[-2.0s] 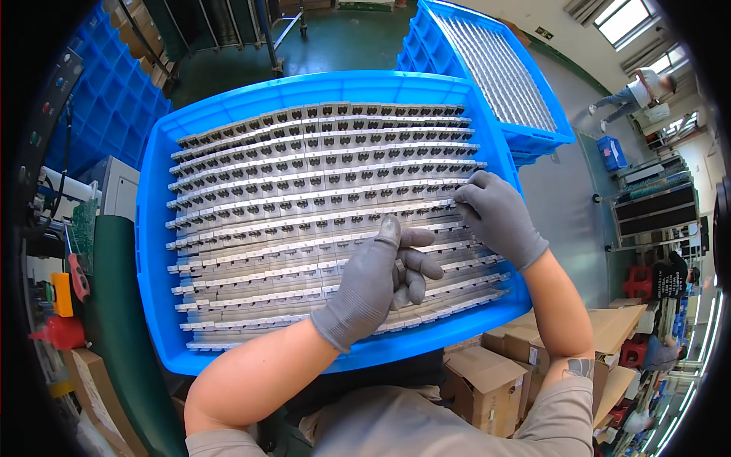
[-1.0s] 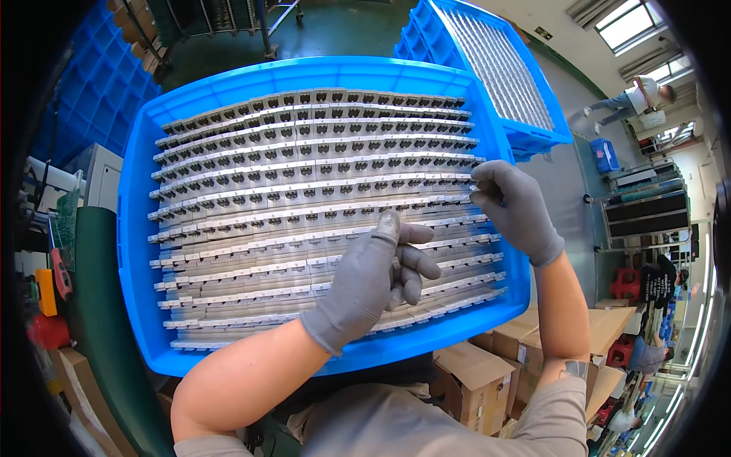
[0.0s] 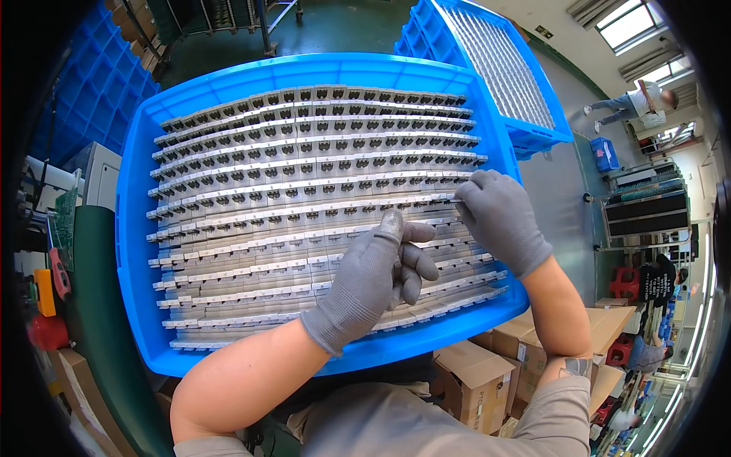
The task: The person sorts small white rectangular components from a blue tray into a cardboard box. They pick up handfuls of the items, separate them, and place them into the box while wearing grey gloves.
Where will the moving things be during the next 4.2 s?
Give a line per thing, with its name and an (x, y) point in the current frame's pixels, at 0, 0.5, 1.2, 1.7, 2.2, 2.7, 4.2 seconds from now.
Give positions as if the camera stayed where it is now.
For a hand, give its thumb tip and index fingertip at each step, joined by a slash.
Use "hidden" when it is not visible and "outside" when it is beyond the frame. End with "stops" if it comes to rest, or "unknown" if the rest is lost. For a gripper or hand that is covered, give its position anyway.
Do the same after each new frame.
left hand: (387, 208)/(425, 237) (388, 209)/(426, 237) (387, 208)/(425, 236) (381, 207)/(424, 235) (379, 203)/(431, 215) (428, 245)/(449, 263) (413, 215)/(438, 227)
right hand: (468, 203)/(468, 197) (475, 223)/(460, 204) (492, 221)/(479, 201) (488, 223)/(474, 201) (415, 263)/(409, 250) (452, 204)/(452, 197) (470, 190)/(466, 172)

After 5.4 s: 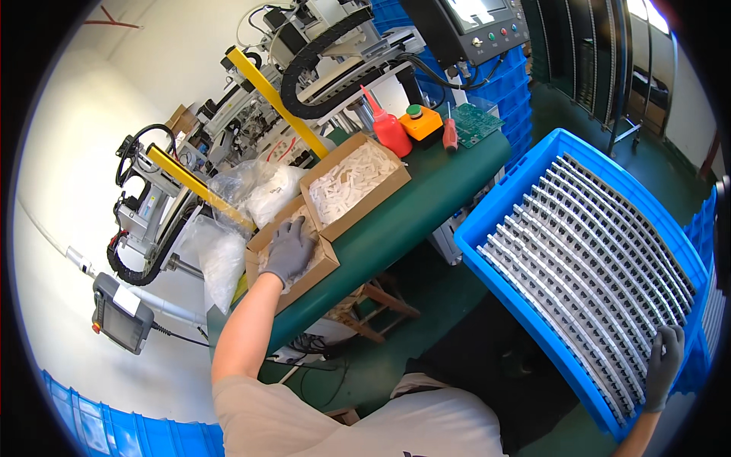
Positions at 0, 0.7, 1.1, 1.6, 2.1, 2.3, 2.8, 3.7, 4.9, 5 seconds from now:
handful of small white plastic components: hidden hidden (258, 236) (262, 237) (561, 314) (595, 345) (597, 356) (593, 342) stops
left hand: (306, 234)/(299, 220) (278, 217)/(278, 214) (261, 231)/(261, 231) (241, 220)/(251, 223) (570, 263)/(576, 292) (611, 300)/(616, 333) (615, 318)/(615, 343) (602, 301)/(610, 326) (606, 309)/(613, 332) (606, 309)/(613, 333)
right hand: (663, 337)/(663, 336) (659, 336)/(661, 332) (659, 344)/(660, 341) (656, 341)/(656, 341) (613, 352)/(622, 334) (604, 351)/(613, 336) (637, 355)/(633, 351) (648, 335)/(652, 333) (597, 360)/(605, 346) (599, 360)/(606, 346)

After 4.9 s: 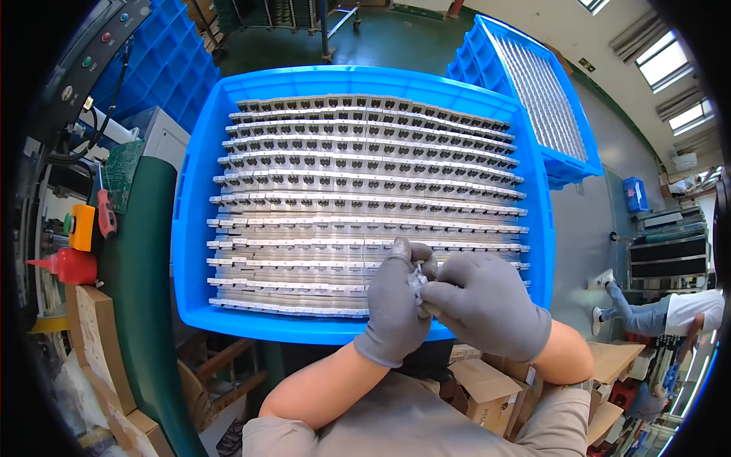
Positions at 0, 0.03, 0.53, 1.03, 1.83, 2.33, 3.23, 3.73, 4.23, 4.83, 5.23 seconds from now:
handful of small white plastic components: (417, 282) (417, 283) (436, 287) (420, 285) (419, 291) (420, 289) (399, 291) (387, 278) (408, 291) (419, 294) (420, 294)
left hand: (397, 242)/(428, 255) (397, 242)/(428, 256) (425, 245)/(446, 264) (403, 241)/(427, 263) (399, 241)/(427, 265) (398, 246)/(436, 255) (385, 241)/(418, 245) (372, 236)/(399, 239) (391, 241)/(421, 256) (396, 244)/(433, 260) (399, 246)/(434, 261)
right hand: (431, 310)/(427, 295) (433, 308)/(429, 295) (449, 268)/(449, 259) (478, 200)/(478, 198) (469, 212)/(467, 202) (433, 271)/(425, 252) (405, 271)/(410, 261) (421, 249)/(419, 242) (463, 245)/(462, 232) (465, 225)/(466, 218) (446, 209)/(449, 203)

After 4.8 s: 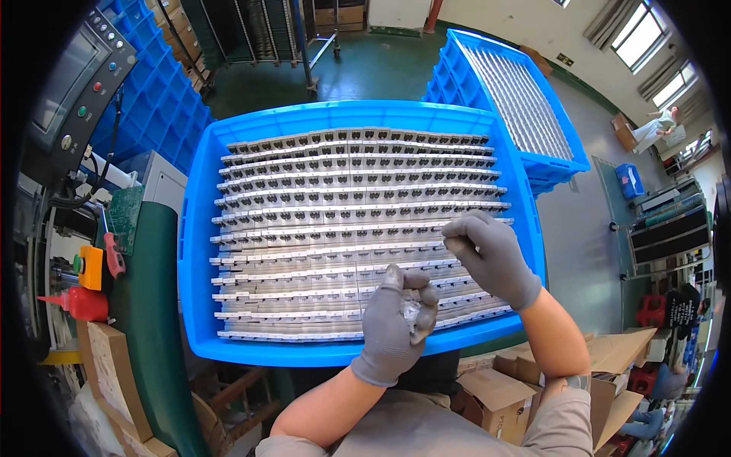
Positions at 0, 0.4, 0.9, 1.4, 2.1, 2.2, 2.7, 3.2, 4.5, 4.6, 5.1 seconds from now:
handful of small white plastic components: (411, 312) (412, 312) (405, 314) (378, 303) (377, 302) (379, 304) (397, 307) hidden hidden hidden hidden
left hand: (385, 268)/(422, 279) (388, 269)/(423, 280) (379, 268)/(409, 278) (362, 263)/(395, 272) (359, 261)/(393, 274) (362, 260)/(397, 273) (374, 261)/(402, 272) (390, 263)/(427, 264) (391, 262)/(417, 276) stops
right hand: (449, 242)/(449, 236) (432, 229)/(434, 222) (439, 236)/(433, 228) (411, 228)/(411, 227) (415, 223)/(415, 222) (419, 222)/(419, 221) (439, 237)/(436, 228) (414, 303)/(416, 292) (450, 217)/(451, 213) (434, 225)/(435, 220) (421, 230)/(423, 226)

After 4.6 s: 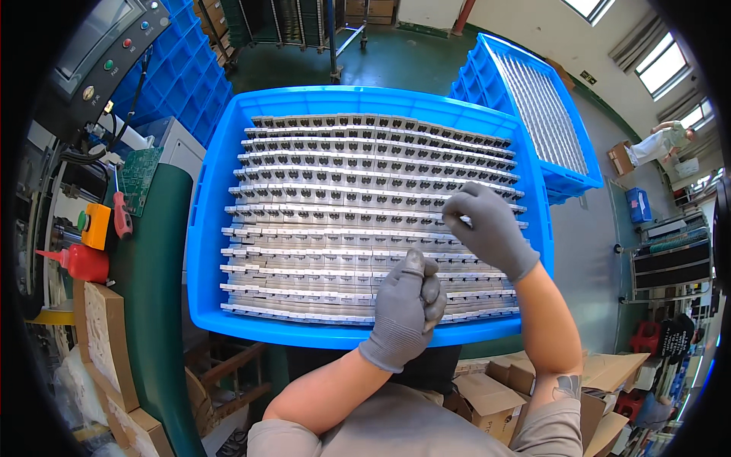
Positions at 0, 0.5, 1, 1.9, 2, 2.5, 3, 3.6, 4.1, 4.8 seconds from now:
handful of small white plastic components: hidden hidden hidden (422, 304) (418, 303) (398, 302) (392, 288) (394, 282) (379, 292) (381, 294)
right hand: (452, 218)/(454, 213) (438, 222)/(441, 218) (444, 224)/(435, 217) (453, 225)/(448, 214) (450, 224)/(446, 214) (446, 241)/(434, 229) (441, 259)/(428, 236) (406, 302)/(401, 291) (426, 218)/(428, 214) (426, 219)/(426, 215)

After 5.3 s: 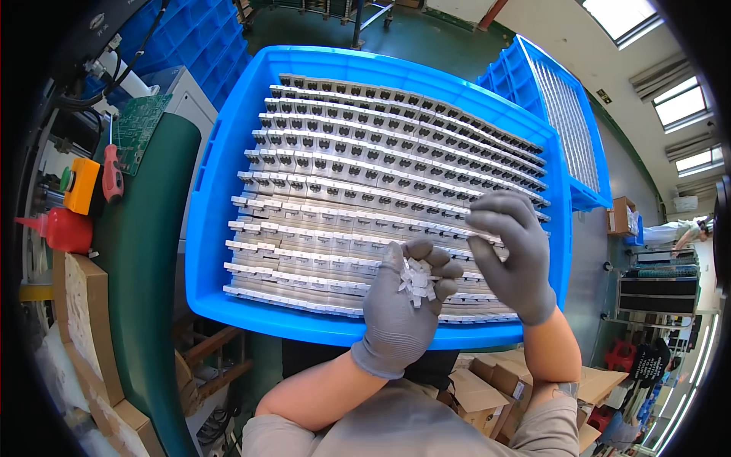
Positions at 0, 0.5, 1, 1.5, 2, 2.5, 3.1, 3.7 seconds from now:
handful of small white plastic components: (417, 281) (415, 279) (427, 283) (431, 287) (429, 292) (432, 295) (428, 290) (428, 289)
left hand: (385, 246)/(422, 244) (396, 250)/(429, 241) (447, 279)/(443, 258) (408, 249)/(448, 254) (407, 247)/(441, 260) (414, 250)/(445, 270) (405, 248)/(442, 261) (404, 247)/(447, 249)
right hand: (467, 241)/(465, 225) (444, 296)/(443, 285) (441, 284)/(443, 276) (442, 285)/(443, 280) (463, 244)/(468, 239) (448, 211)/(448, 207) (461, 219)/(451, 209) (440, 279)/(438, 269)

